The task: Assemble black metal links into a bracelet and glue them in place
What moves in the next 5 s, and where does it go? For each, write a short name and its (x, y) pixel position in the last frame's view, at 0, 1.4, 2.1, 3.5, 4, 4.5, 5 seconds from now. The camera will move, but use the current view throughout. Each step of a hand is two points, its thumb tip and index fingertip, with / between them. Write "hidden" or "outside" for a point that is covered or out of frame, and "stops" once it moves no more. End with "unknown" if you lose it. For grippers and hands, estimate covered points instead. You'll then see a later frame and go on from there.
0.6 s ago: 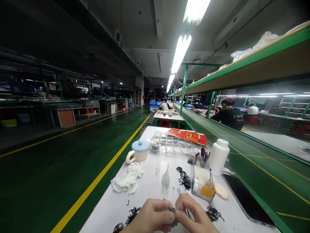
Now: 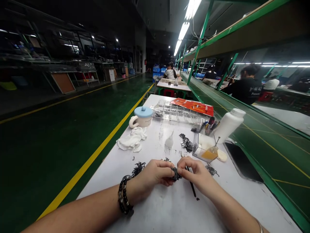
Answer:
black metal link assembly: (176, 173) (177, 181) stops
small white glue squeeze bottle: (169, 142) (181, 144) (203, 162) (202, 168) (200, 169) (210, 156) (201, 171)
left hand: (177, 175)/(178, 176) (176, 181)/(176, 184) (177, 183)/(177, 186) (176, 182)/(177, 184) stops
right hand: (177, 169)/(182, 176) (182, 140)/(186, 144) (201, 161)/(203, 165) (203, 167)/(204, 173) (200, 167)/(201, 173) (217, 154)/(214, 157) (201, 168)/(206, 175)

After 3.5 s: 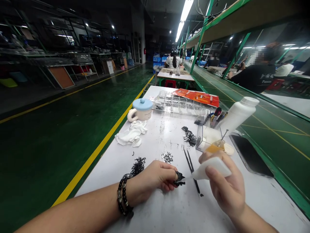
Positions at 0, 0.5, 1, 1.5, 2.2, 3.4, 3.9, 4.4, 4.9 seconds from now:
small white glue squeeze bottle: (210, 169) (208, 169) (220, 153) (210, 171) (209, 171) (222, 166) (173, 134) stops
thin dark applicator stick: (224, 135) (224, 135) (224, 135) (224, 135) (224, 135) (224, 135) (224, 135) (223, 139) (208, 159)
right hand: (209, 165)/(211, 172) (205, 166)/(207, 171) (226, 150)/(222, 153) (206, 166)/(212, 173) (204, 166)/(210, 171) (222, 160)/(223, 164) (171, 137)/(175, 132) (225, 136)/(225, 127) (233, 148)/(244, 136)

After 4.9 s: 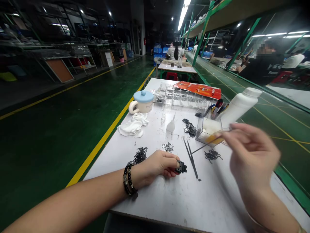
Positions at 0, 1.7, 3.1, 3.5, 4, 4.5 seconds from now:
black metal link assembly: (181, 168) (179, 166) (179, 157) (179, 157) stops
thin dark applicator stick: (206, 145) hidden (223, 126) stops
left hand: (180, 167)/(180, 170) (176, 167)/(178, 168) (178, 158)/(181, 158) stops

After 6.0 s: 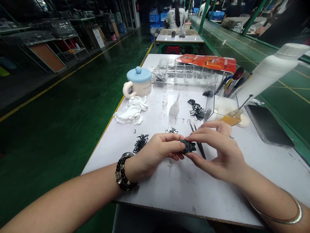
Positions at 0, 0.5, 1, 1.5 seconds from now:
right hand: (189, 150)/(188, 141) (190, 152)/(189, 143) (193, 152)/(188, 142) (195, 145)/(186, 139)

